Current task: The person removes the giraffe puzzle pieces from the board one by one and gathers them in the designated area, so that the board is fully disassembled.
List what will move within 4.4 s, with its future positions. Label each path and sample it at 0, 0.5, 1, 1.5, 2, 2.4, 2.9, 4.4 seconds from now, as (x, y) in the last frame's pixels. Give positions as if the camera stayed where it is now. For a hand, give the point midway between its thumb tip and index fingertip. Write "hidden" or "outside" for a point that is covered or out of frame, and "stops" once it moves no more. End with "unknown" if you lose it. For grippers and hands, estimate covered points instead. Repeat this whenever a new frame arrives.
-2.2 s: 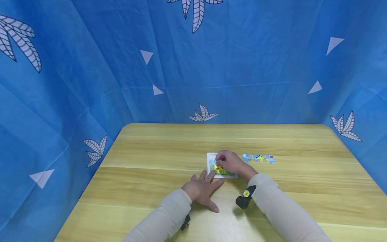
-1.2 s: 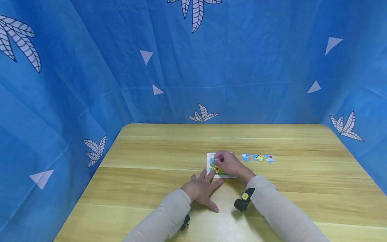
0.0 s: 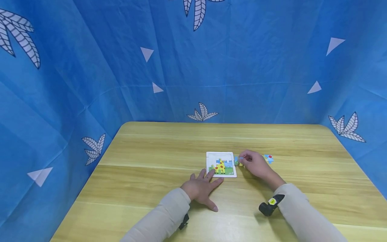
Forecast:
blue puzzle piece with yellow corner: (238, 161) (246, 165) stops
right hand: (239, 158) (247, 161) (248, 163) (248, 163) (248, 164) (245, 158) (236, 158) (222, 160)

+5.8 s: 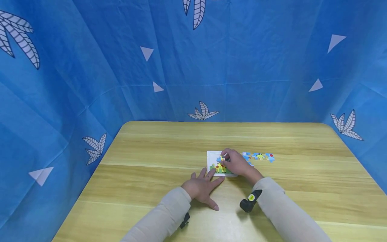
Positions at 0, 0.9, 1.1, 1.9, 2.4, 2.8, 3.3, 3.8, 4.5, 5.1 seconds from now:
yellow giraffe body puzzle piece: (221, 163) (221, 162) (222, 160) (240, 156) (254, 159) (259, 166) stops
right hand: (222, 158) (222, 157) (223, 156) (241, 152) (256, 155) (260, 161) (260, 163) (261, 163) (261, 162) (258, 161)

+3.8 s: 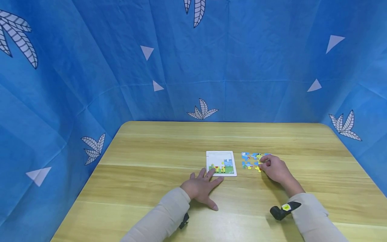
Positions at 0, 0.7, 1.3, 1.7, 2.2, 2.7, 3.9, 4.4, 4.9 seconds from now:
right hand: (260, 163) (260, 162) (258, 161) (251, 159) (242, 157) (232, 158) (225, 163) stops

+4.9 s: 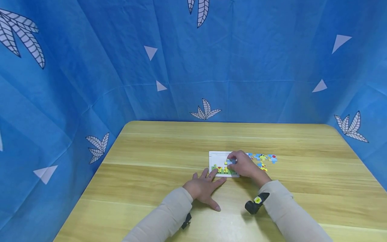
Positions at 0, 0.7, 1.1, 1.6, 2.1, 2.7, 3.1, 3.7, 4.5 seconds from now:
blue sky puzzle piece: (231, 162) (232, 162) (231, 162) (230, 161) (234, 157) (251, 156) (264, 157) (275, 165) (274, 166)
right hand: (228, 162) (230, 161) (230, 160) (229, 159) (235, 155) (252, 152) (265, 153) (276, 162) (275, 165)

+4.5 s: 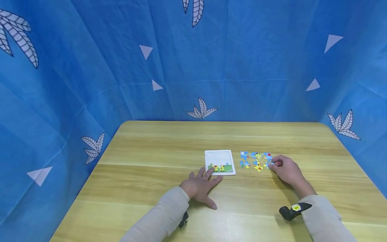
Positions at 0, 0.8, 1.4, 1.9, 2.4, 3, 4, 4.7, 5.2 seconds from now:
green foliage puzzle piece: (212, 167) (212, 167) (212, 167) (212, 167) (212, 167) (212, 168) (212, 167) (218, 164) (231, 165)
right hand: (270, 163) (268, 155) (250, 152) (231, 155) (218, 160) (214, 164) (214, 164) (219, 159) (232, 159)

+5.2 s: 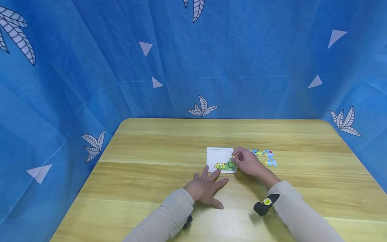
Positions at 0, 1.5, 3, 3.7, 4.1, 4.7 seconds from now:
green foliage puzzle piece: (232, 163) (248, 172) (247, 175) stops
right hand: (233, 157) (249, 169) (227, 158) (224, 163) stops

